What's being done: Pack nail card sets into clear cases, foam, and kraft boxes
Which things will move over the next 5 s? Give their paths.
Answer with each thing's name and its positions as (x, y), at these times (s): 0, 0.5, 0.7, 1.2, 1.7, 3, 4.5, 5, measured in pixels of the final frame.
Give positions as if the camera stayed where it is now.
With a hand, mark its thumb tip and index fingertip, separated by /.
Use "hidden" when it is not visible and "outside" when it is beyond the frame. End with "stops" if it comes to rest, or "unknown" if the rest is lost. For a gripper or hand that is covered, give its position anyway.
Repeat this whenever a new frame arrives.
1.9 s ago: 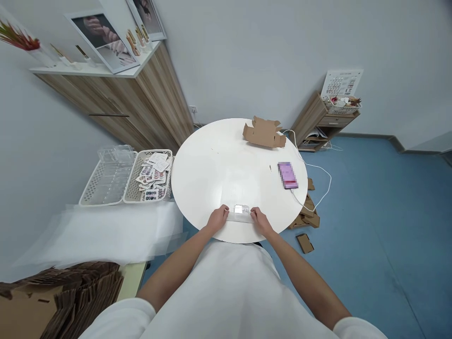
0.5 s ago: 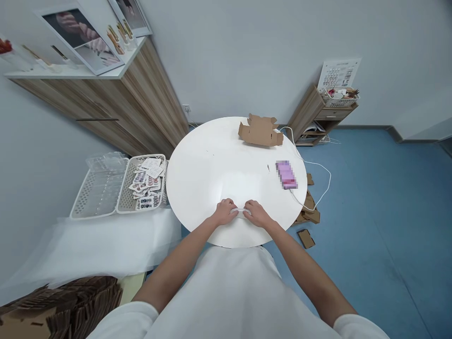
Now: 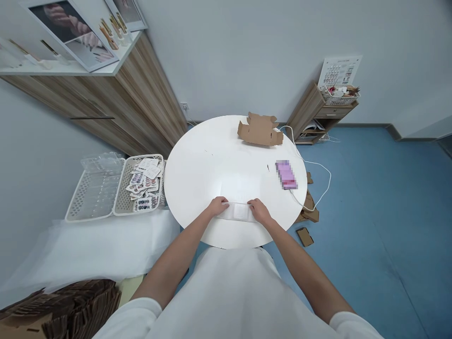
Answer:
white foam wrapping sheet: (239, 201) (240, 199) (240, 205) (238, 207) (239, 204) (238, 205) (227, 204) (225, 204)
left hand: (228, 206)/(228, 204) (235, 223)/(240, 213) (237, 226)/(241, 218) (224, 209)/(225, 206) (233, 225)/(241, 212) (233, 227)/(239, 213) (229, 215)/(230, 214) (225, 222)/(229, 212)
right hand: (253, 207)/(248, 204) (244, 223)/(243, 214) (246, 226)/(244, 219) (254, 206)/(252, 200) (253, 212)/(261, 202) (251, 207)/(251, 206) (234, 217)/(231, 208) (233, 212)/(231, 208)

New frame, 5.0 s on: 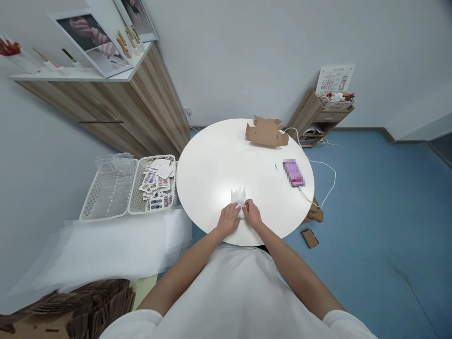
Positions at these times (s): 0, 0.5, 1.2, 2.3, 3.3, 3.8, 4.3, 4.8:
white foam wrapping sheet: (239, 201) (239, 204) (241, 209) (231, 204) (191, 184) stops
left hand: (238, 219)/(241, 209) (237, 220)/(241, 206) (237, 213)/(232, 206) (225, 212)/(224, 208) (187, 194)/(182, 188) (187, 222)/(186, 216) outside outside
right hand: (245, 209)/(243, 205) (243, 220)/(238, 209) (244, 210)/(248, 202) (240, 211)/(236, 203) unknown

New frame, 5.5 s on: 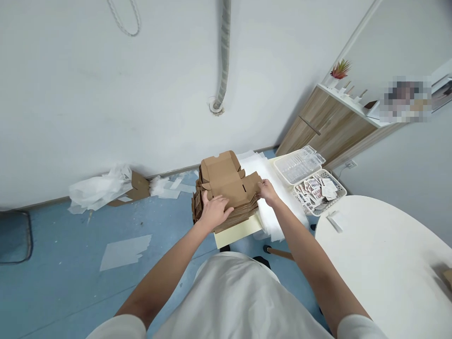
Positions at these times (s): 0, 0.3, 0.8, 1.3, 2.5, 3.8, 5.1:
kraft cardboard mailer box: (227, 182) (227, 182) (227, 179) (229, 177) (377, 265) (386, 310) (385, 304)
left hand: (232, 208)/(230, 204) (230, 204)/(229, 208) (228, 201)/(230, 202) (229, 202)/(232, 204) (347, 239)/(339, 232) (377, 290)/(375, 273) (355, 302)/(382, 294)
right hand: (257, 183)/(259, 184) (256, 188)/(260, 184) (246, 197)/(265, 174) (259, 188)/(273, 175) outside outside (425, 338)/(410, 326)

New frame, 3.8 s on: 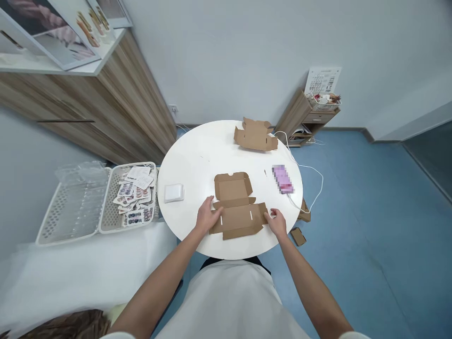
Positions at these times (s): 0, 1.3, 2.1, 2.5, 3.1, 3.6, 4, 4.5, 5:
left hand: (222, 210)/(216, 199) (228, 226)/(230, 201) (213, 224)/(203, 212) (222, 221)/(216, 212) (217, 216)/(219, 214) (216, 218)/(218, 217) (228, 243)/(221, 208) (226, 242)/(221, 207) (231, 247)/(222, 208)
right hand: (267, 213)/(270, 211) (255, 192)/(251, 191) (244, 229)/(241, 204) unknown

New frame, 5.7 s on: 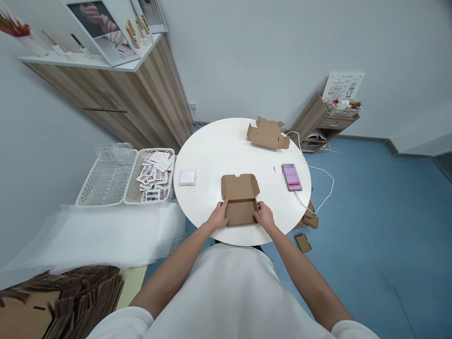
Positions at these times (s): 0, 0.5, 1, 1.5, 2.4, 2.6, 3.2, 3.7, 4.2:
white foam wrapping sheet: (188, 177) (188, 177) (188, 177) (188, 177) (187, 178) (194, 180) (253, 197) (255, 208) (257, 207)
kraft cardboard mailer box: (240, 200) (245, 196) (249, 194) stops
left hand: (227, 218)/(227, 197) (231, 213)/(232, 194) (239, 210)/(230, 192) (213, 201)/(202, 192) (183, 186)/(186, 183) (190, 188)/(191, 184) (248, 211)/(251, 203) (249, 221)/(246, 211) (236, 197)/(230, 191)
right hand: (258, 213)/(256, 206) (261, 211)/(260, 204) (266, 204)/(267, 198) (252, 197)/(252, 187) (196, 182)/(197, 176) (203, 185)/(205, 178) (261, 203)/(259, 197) (260, 214)/(256, 208) (271, 188)/(271, 185)

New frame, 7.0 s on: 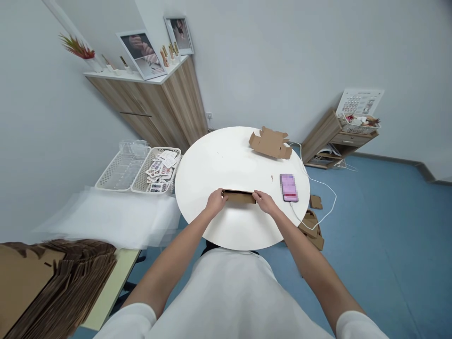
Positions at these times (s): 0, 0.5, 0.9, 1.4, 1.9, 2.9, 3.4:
left hand: (226, 197)/(225, 195) (226, 193)/(224, 192) (226, 193)/(224, 191) (225, 195)/(226, 193) (225, 195)/(225, 184) (222, 201)/(228, 192) (221, 204)/(225, 195)
right hand: (254, 194)/(253, 196) (252, 185)/(254, 193) (253, 186)/(254, 195) (254, 192)/(254, 198) (256, 199)/(251, 190) (254, 208)/(251, 197) (251, 209)/(249, 198)

